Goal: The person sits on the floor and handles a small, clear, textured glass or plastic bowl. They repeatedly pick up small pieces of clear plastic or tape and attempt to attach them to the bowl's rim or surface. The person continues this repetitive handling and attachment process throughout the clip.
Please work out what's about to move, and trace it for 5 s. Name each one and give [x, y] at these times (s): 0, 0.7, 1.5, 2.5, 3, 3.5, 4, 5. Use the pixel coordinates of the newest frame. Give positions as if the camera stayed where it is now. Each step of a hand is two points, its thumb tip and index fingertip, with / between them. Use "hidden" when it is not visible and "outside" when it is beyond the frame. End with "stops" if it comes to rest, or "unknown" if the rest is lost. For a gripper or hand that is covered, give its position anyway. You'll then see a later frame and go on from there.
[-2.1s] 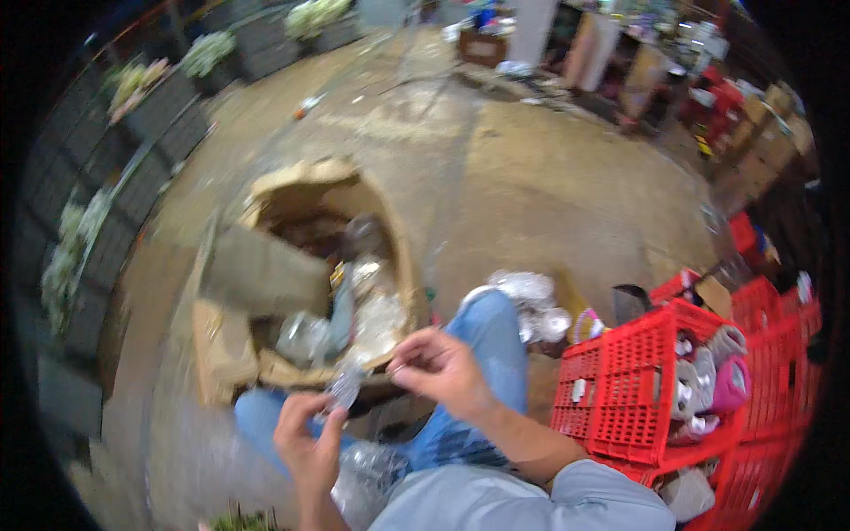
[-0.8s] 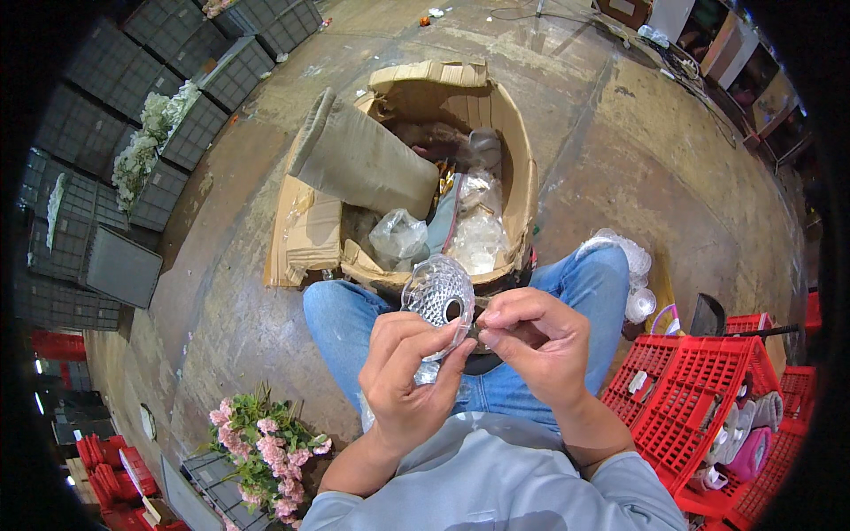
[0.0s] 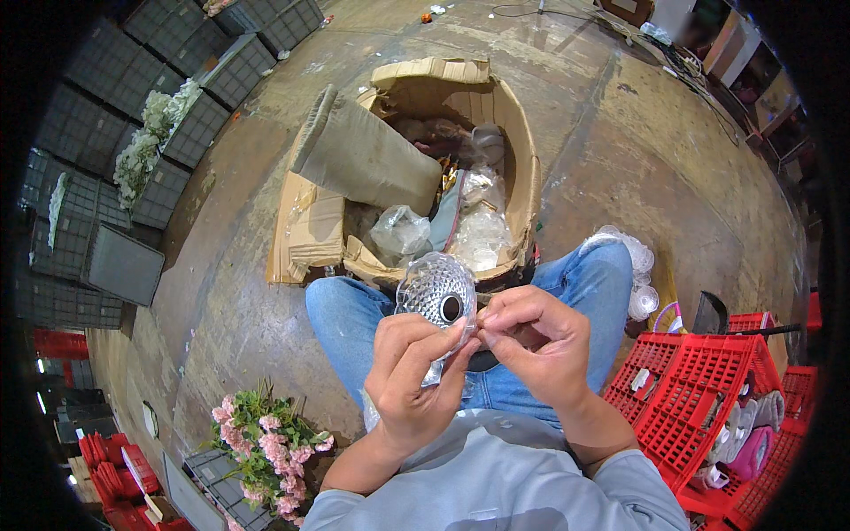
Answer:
clear textured glass bowl: [438, 299] [427, 294] [435, 291] [402, 275] [392, 276] [406, 274] [465, 279] [625, 306]
left hand: [471, 342]/[461, 327] [455, 345]/[447, 328] [457, 342]/[452, 320] [419, 325]/[432, 307] [413, 323]/[422, 304] [418, 325]/[434, 304] [450, 334]/[470, 318] [307, 303]/[306, 290]
right hand: [485, 338]/[492, 325] [468, 340]/[473, 325] [475, 338]/[479, 310] [445, 317]/[447, 302] [433, 323]/[437, 306] [442, 316]/[452, 297] [490, 288]/[494, 267] [624, 315]/[624, 317]

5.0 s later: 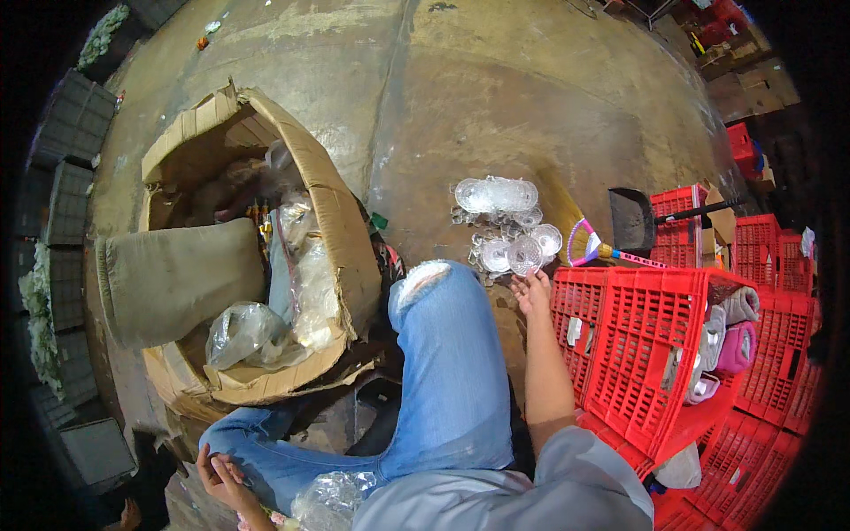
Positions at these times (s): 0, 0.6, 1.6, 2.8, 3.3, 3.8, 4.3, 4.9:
clear textured glass bowl: [526, 255] [523, 251] [506, 257] [582, 210] [567, 229] [522, 249] hidden hidden
left hand: [211, 457]/[204, 444] [224, 454]/[215, 444] [214, 463]/[208, 452] [225, 439]/[216, 426] [223, 443]/[214, 429] [221, 461]/[212, 449] [228, 449]/[217, 437] [230, 442]/[224, 434]
right hand: [528, 267]/[530, 266] [513, 268]/[513, 261] [512, 290]/[517, 266] [617, 236]/[604, 208] [575, 237]/[577, 219] [526, 259]/[530, 247] [509, 275]/[507, 268] [397, 398]/[386, 388]

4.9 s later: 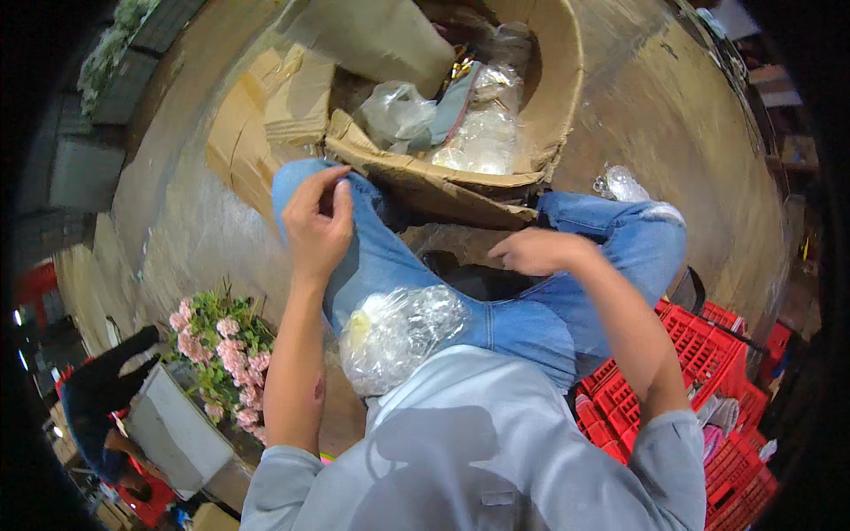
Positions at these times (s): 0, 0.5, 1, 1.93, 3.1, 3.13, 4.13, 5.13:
clear textured glass bowl: hidden hidden hidden hidden hidden hidden [454, 155] [384, 251]
left hand: [340, 182]/[342, 169] [341, 200]/[344, 187] [313, 232]/[318, 220] [309, 236]/[313, 222] [324, 227]/[329, 211] [323, 229]/[328, 213] [404, 227]/[407, 184] [365, 257]/[383, 240]
right hand: [509, 267]/[494, 255] [520, 222]/[521, 211] [498, 237]/[502, 230] [504, 233]/[507, 232] [497, 182]/[498, 180] [498, 181]/[498, 179] [488, 155]/[483, 145] [462, 224]/[439, 194]

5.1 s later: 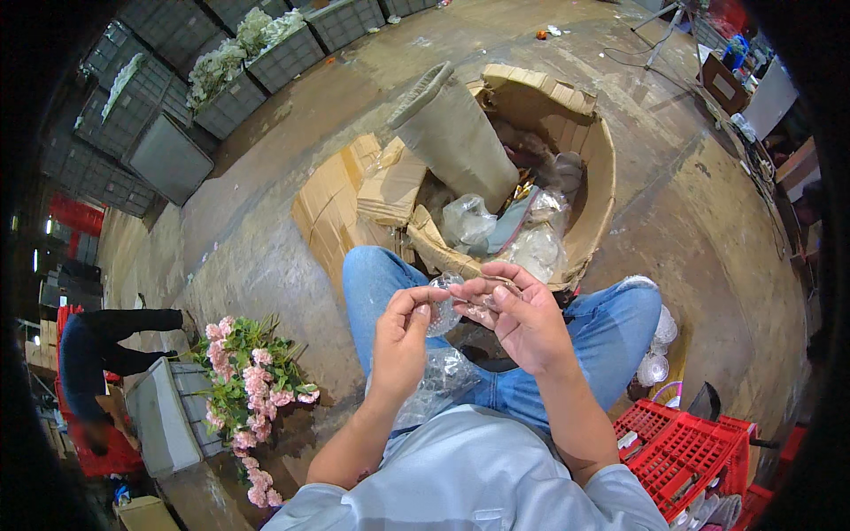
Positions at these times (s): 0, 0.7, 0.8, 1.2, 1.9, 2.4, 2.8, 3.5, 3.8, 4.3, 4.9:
clear textured glass bowl: [442, 304] [434, 290] [434, 290] [430, 294] [436, 295] [448, 291] [402, 238] [421, 273] [423, 290] [426, 303] [439, 296]
small clear crystal pendant: [494, 293] [490, 299] [491, 299] [508, 303] [508, 288] [509, 276] hidden hidden hidden [471, 296] hidden
left hand: [428, 304]/[443, 295] [462, 318]/[448, 292] [463, 318]/[449, 291] [464, 320]/[458, 300] [459, 327]/[453, 299] [472, 313]/[462, 299] [404, 255]/[410, 242] [431, 299]/[430, 281] [431, 317]/[436, 294] [428, 338]/[430, 297] [442, 342]/[453, 306]
right hand: [499, 288]/[487, 269] [500, 289]/[485, 261] [496, 292]/[486, 263] [496, 304]/[492, 263] [520, 282]/[506, 265] [522, 274]/[514, 255] outside/[293, 483] [444, 309]/[449, 280] [457, 311]/[458, 299] [472, 302]/[471, 285] [477, 304]/[476, 287]

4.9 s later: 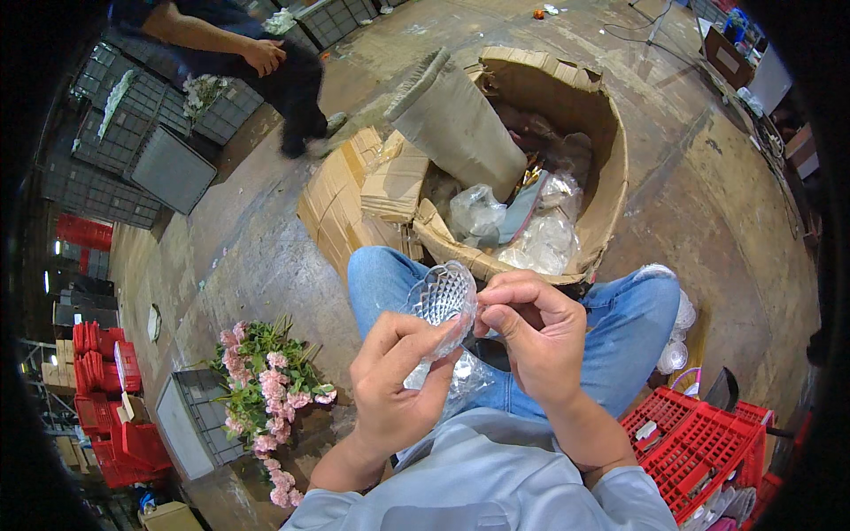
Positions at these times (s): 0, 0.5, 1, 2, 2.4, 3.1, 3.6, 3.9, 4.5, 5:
left hand: [448, 354]/[456, 319] [453, 356]/[461, 324] [451, 358]/[462, 322] [447, 358]/[458, 329] [451, 363]/[461, 331] [451, 365]/[457, 341] stops
right hand: [483, 315]/[481, 296] [482, 322]/[484, 301] [477, 326]/[485, 306] [479, 327]/[483, 309] [481, 332]/[488, 314] [479, 341]/[485, 322] [478, 349]/[489, 330] [476, 349]/[487, 331] [477, 350]/[493, 338] [474, 349]/[487, 339]

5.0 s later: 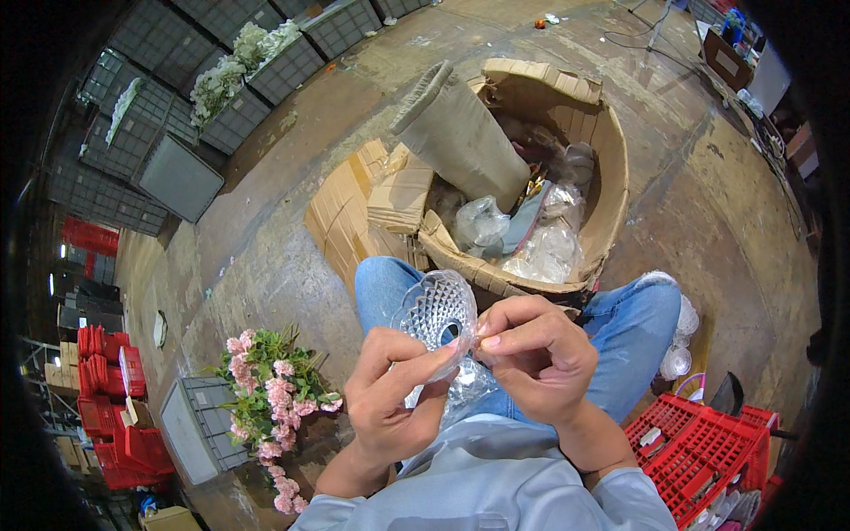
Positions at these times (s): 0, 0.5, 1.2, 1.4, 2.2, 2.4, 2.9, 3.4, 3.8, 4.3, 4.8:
clear textured glass bowl: [437, 320] [439, 322] [433, 322] [422, 313] [400, 298] [408, 296] [422, 307] [422, 324] [414, 330] [377, 315] [380, 297]
left hand: [451, 374]/[457, 347] [452, 375]/[459, 352] [447, 375]/[459, 355] [436, 381]/[456, 344] [395, 344]/[424, 318] [401, 342]/[431, 314] [411, 349]/[415, 332] [412, 369]/[416, 352] [412, 374]/[412, 357] [369, 351]/[364, 331] [363, 334]/[359, 307]
right hand: [476, 354]/[488, 343] [478, 355]/[491, 344] [479, 355]/[493, 340] [472, 351]/[486, 336] [443, 319]/[441, 314] [450, 317]/[444, 314] [465, 326]/[460, 323] [458, 346]/[456, 336] [452, 349]/[457, 344] [473, 391]/[457, 384] [463, 406]/[453, 398]

